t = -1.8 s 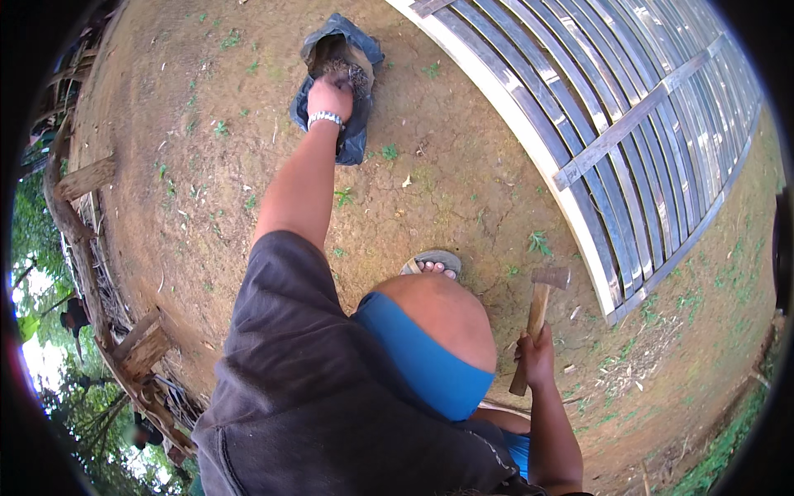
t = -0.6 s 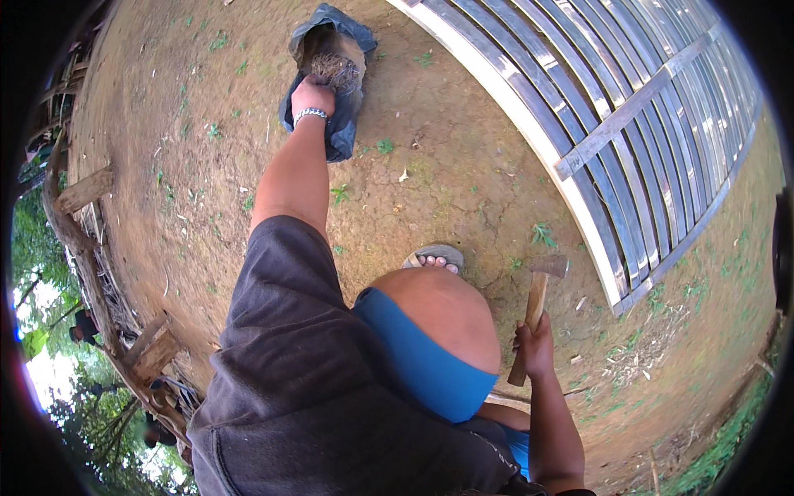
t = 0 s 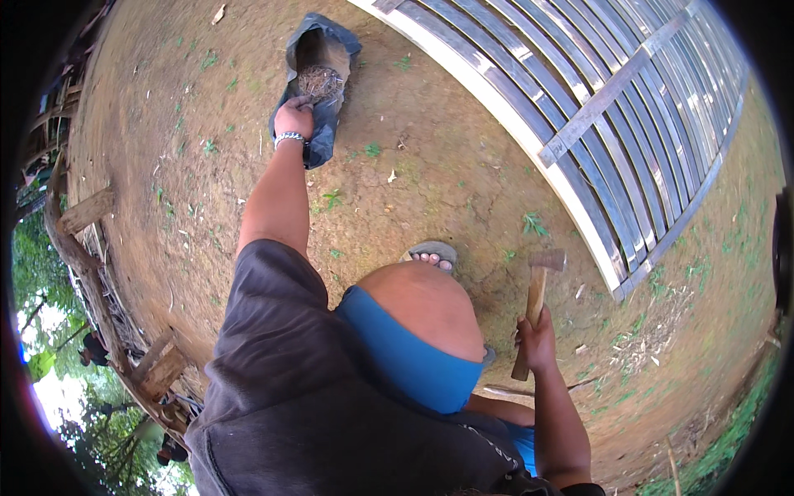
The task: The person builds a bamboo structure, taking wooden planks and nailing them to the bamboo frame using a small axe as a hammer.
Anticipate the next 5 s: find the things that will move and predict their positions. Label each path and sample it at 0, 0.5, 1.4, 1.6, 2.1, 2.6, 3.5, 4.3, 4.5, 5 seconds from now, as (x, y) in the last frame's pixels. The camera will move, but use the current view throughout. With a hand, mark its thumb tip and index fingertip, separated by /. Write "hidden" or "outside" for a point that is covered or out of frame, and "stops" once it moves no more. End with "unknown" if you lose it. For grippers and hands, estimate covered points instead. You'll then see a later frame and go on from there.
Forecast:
small axe with wooden handle: (536, 298) (521, 298) (547, 326) (561, 334) (549, 341) (545, 340) (615, 324) (619, 326) (611, 319) (624, 328)
small metal nail: (301, 103) hidden hidden hidden (616, 268) (615, 274) stops
left hand: (305, 105)/(305, 100) (290, 93)/(286, 94) (612, 216)/(606, 205) (621, 275)/(618, 266) (617, 276)/(616, 266) (614, 281)/(614, 272) stops
right hand: (520, 319)/(527, 309) (506, 320)/(516, 314) (534, 344)/(545, 333) (545, 353)/(556, 342) (533, 358)/(545, 347) (532, 355)/(543, 343) (597, 336)/(612, 329) (601, 334)/(615, 328) (597, 333)/(612, 327) (602, 337)/(620, 331)

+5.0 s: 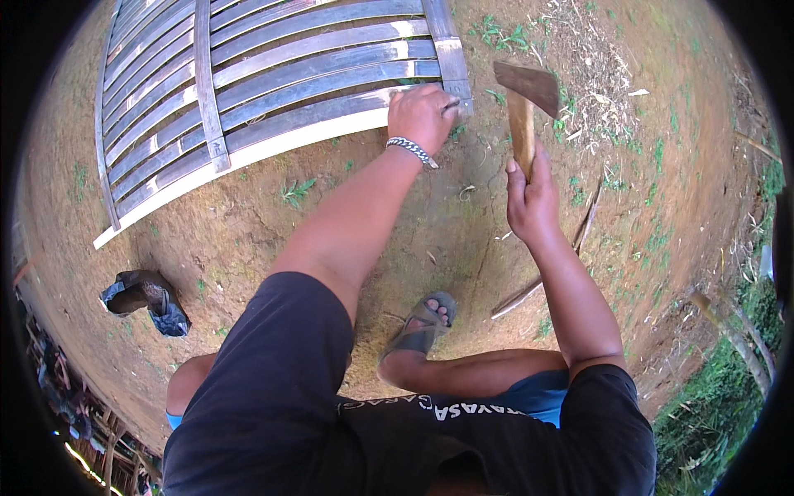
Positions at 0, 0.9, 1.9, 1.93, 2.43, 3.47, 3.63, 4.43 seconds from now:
small axe with wooden handle: (522, 128) (491, 140) (538, 129) (535, 132) (478, 188) (228, 192) (246, 207) (322, 229)
right hand: (509, 169)/(522, 136) (510, 166)/(517, 136) (520, 166)/(534, 140) (518, 167)/(531, 141) (507, 210)/(493, 187) (250, 204)/(237, 174) (263, 207)/(251, 180) (338, 253)/(335, 220)

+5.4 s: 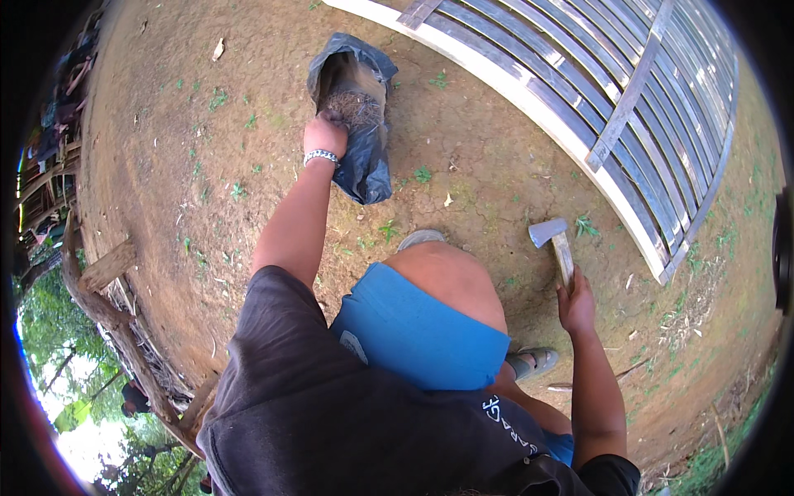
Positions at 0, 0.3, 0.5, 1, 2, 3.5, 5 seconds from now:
small axe with wooden handle: (563, 258) (566, 259) (561, 256) (553, 259) (548, 257) (622, 191) (607, 212)
small metal nail: hidden hidden hidden (364, 106) (579, 147) (585, 156) hidden
left hand: (340, 122)/(339, 120) (339, 119)/(334, 111) (339, 121)/(333, 117) (372, 109)/(370, 99) (586, 155)/(581, 148) (590, 158)/(587, 156) (542, 133)/(559, 89)
right hand: (561, 289)/(577, 263) (562, 291)/(577, 266) (560, 287)/(575, 265) (550, 287)/(566, 267) (543, 286)/(559, 266) (609, 223)/(620, 209) (601, 239)/(610, 226)

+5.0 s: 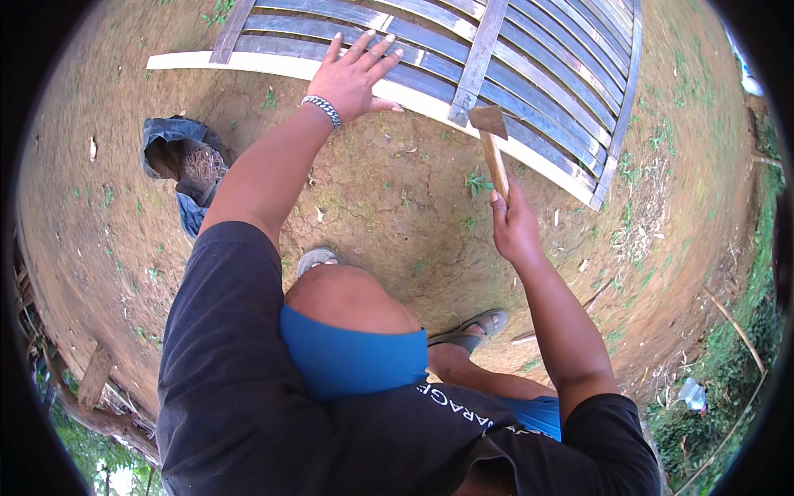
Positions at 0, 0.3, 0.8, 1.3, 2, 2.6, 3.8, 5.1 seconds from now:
small axe with wooden handle: (495, 161) (543, 149) (545, 162) (561, 144) (504, 146) (564, 125) (499, 237) (506, 240)
right hand: (496, 194)/(504, 174) (507, 181)/(519, 156) (508, 179)/(516, 159) (521, 183)/(527, 171) (512, 174)/(520, 143) (509, 165)/(521, 128) (493, 260)/(499, 254) (496, 256)/(501, 250)

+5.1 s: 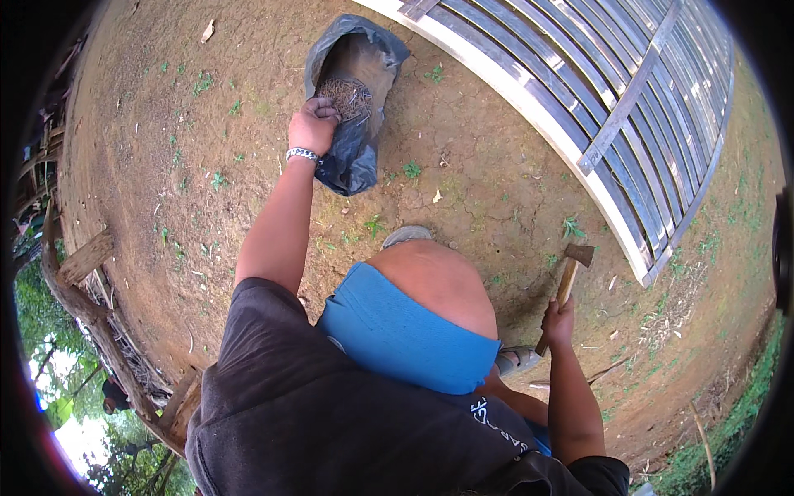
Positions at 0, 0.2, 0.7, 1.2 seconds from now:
left hand: (335, 116)/(332, 106) (340, 113)/(340, 100) (360, 115)/(360, 100) (350, 111)/(348, 97)

